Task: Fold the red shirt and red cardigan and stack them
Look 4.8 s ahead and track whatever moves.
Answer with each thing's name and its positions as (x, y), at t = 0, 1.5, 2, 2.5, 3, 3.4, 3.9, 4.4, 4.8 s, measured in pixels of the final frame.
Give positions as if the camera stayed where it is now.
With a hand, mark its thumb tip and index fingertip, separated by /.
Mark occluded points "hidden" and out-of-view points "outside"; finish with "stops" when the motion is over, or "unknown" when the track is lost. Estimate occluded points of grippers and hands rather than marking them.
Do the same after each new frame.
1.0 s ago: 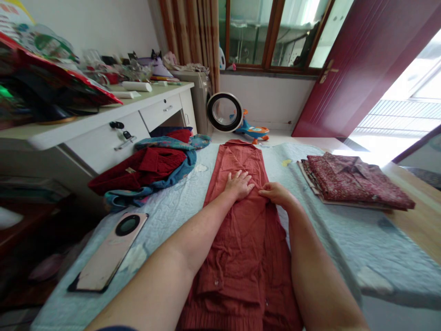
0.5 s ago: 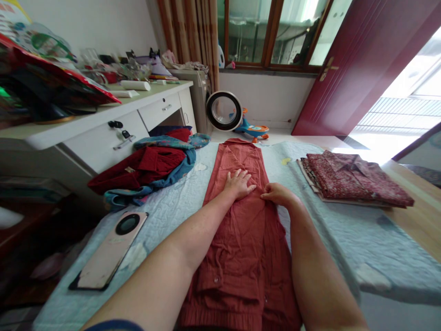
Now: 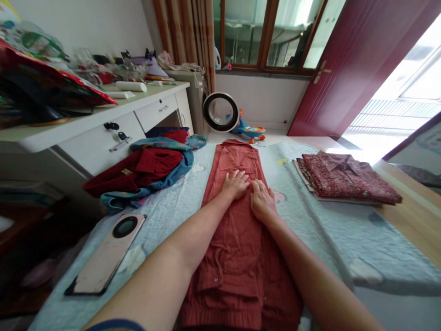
red button-up shirt: (238, 230) (235, 215) stops
left hand: (249, 183)/(248, 176) (230, 173)/(232, 172) (229, 176)/(229, 168) (238, 167)/(238, 163) (237, 160)/(230, 153) (230, 167)/(229, 159) (227, 177)/(228, 171) (224, 204)/(222, 189) (216, 223)/(219, 207)
right hand: (253, 191)/(251, 181) (243, 199)/(246, 193) (229, 186)/(233, 175) stops

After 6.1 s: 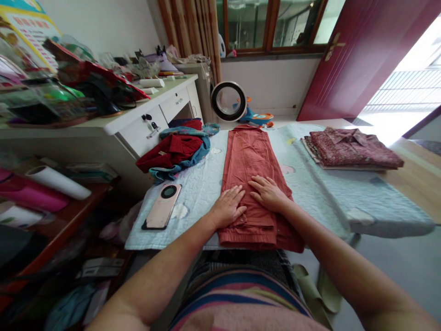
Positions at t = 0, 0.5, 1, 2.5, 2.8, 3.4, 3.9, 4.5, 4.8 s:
left hand: (246, 208)/(246, 192) (251, 218)/(253, 200) (251, 220)/(255, 213) (257, 251)/(262, 233) (256, 247)/(259, 236) (259, 243)/(257, 237) (255, 247)/(261, 241) (261, 252)/(263, 250) (260, 250)/(260, 248)
right hand: (251, 193)/(247, 184) (256, 213)/(252, 197) (264, 219)/(259, 218) (268, 242)/(264, 236) (265, 260)/(259, 232) (261, 245)/(260, 236) (259, 238)/(259, 236) (261, 240)/(258, 232) (263, 240)/(259, 237)

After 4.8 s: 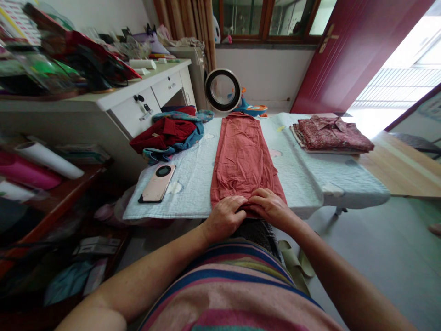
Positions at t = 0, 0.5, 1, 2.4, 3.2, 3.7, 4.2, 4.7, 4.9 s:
red button-up shirt: (245, 165) (244, 164) (243, 163) (242, 155) (250, 132) (241, 140) stops
left hand: (246, 214)/(246, 213) (245, 210)/(246, 210) (245, 204)/(245, 203) (239, 152)/(243, 153) (223, 144)/(229, 144) (227, 142)/(226, 137) (227, 131)/(230, 133) (230, 131)/(228, 123) (225, 141)/(219, 132)
right hand: (249, 206)/(246, 205) (249, 209)/(247, 205) (251, 204)/(246, 199) (258, 178)/(254, 182) (257, 112)/(256, 114) (244, 130)/(245, 129) stops

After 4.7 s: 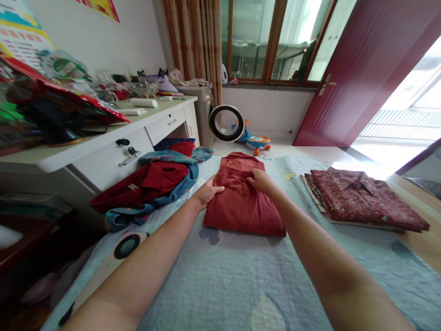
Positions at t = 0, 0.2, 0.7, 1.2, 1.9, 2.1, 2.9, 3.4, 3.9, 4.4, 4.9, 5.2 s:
left hand: (227, 189)/(226, 175) (222, 195)/(215, 181) (242, 198)/(241, 186) (250, 192)/(250, 181) (247, 193)/(248, 184) (246, 195)/(246, 184) (242, 186)/(242, 181) (239, 182)/(237, 179) (246, 194)/(246, 185) (223, 193)/(220, 181) (220, 208)/(216, 197) (217, 228)/(219, 198)
right hand: (248, 178)/(248, 177) (247, 182)/(247, 178) (245, 193)/(245, 185) (265, 189)/(269, 183) (250, 193)/(250, 185) (250, 194)/(252, 186) (251, 194)/(248, 185) (246, 200)/(245, 190) (249, 202)/(251, 190) (271, 205)/(272, 193) (271, 207)/(276, 201) (270, 225)/(273, 200)

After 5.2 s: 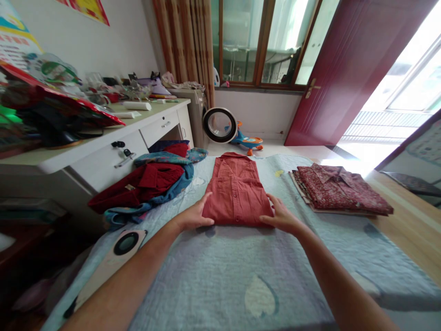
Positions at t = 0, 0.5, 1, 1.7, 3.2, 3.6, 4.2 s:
red button-up shirt: (236, 192) (237, 191) (238, 184) (238, 161) (236, 166) (237, 165) (243, 206)
left hand: (212, 222)/(214, 194) (204, 220)/(216, 204) (213, 193)/(215, 190) (215, 146)/(214, 147) unknown
right hand: (261, 217)/(264, 195) (270, 223)/(258, 213) (267, 211)/(270, 188) (254, 172)/(252, 173) (250, 164)/(252, 166) (252, 162)/(252, 160) (274, 201)/(271, 196)

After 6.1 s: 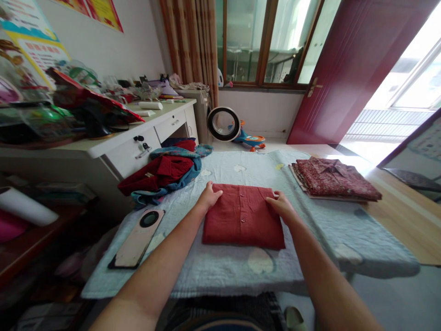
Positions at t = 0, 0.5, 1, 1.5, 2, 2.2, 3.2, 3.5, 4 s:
red button-up shirt: (243, 215) (243, 214) (248, 175) (241, 214) stops
left hand: (223, 193)/(214, 181) (226, 192)/(226, 191) (224, 174)/(220, 161) (197, 237)/(215, 224) (234, 216)/(234, 204) (234, 207)/(229, 200) (232, 210)/(238, 204) (234, 217)/(233, 202) (244, 208)/(249, 198)
right hand: (266, 198)/(270, 192) (266, 198)/(264, 196) (275, 185)/(274, 174) (286, 238)/(270, 230) (251, 223)/(245, 214) (251, 223)/(244, 220) (245, 214)/(236, 207) (248, 216)/(241, 206) (251, 220)/(248, 203)

